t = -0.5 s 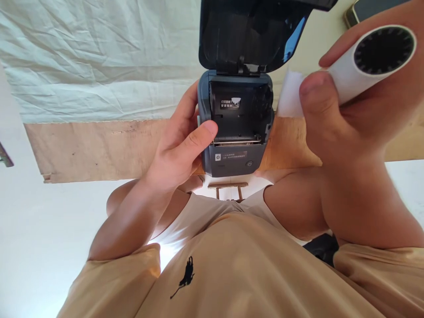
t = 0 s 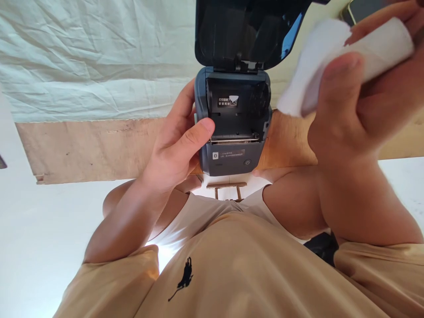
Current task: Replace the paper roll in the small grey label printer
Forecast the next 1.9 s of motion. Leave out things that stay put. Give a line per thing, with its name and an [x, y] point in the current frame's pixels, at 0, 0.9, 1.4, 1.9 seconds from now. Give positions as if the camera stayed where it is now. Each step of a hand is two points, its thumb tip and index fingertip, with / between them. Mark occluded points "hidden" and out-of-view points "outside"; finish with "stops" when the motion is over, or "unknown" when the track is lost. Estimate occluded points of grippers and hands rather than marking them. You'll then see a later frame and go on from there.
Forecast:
thin paper roll with wide black core: [358, 64] [337, 80] [291, 84] [295, 89]
right hand: [342, 52]/outside [296, 92]/[313, 86] [294, 96]/[310, 59] [314, 99]/[338, 54]

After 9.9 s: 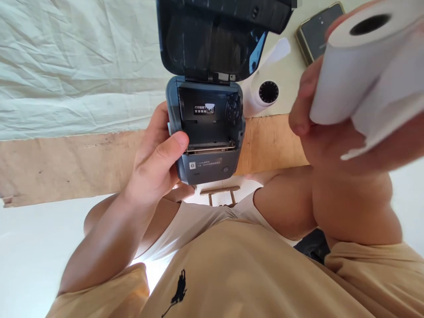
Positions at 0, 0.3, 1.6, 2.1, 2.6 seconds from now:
thin paper roll with wide black core: [261, 95] [261, 95] [261, 95] [262, 102] [257, 114]
thick paper roll with narrow core: hidden [362, 48] [301, 67] stops

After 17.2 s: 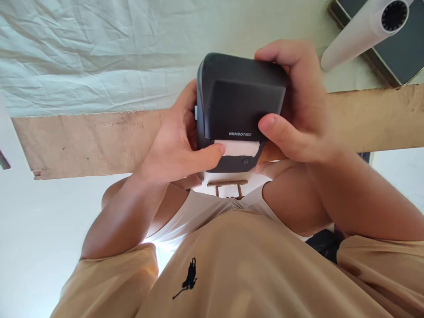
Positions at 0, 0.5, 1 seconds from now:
left hand: [224, 152]/[226, 102] [222, 158]/[221, 78] [215, 145]/[220, 81]
right hand: [259, 128]/[250, 69] [249, 146]/[259, 58] [245, 133]/[246, 57]

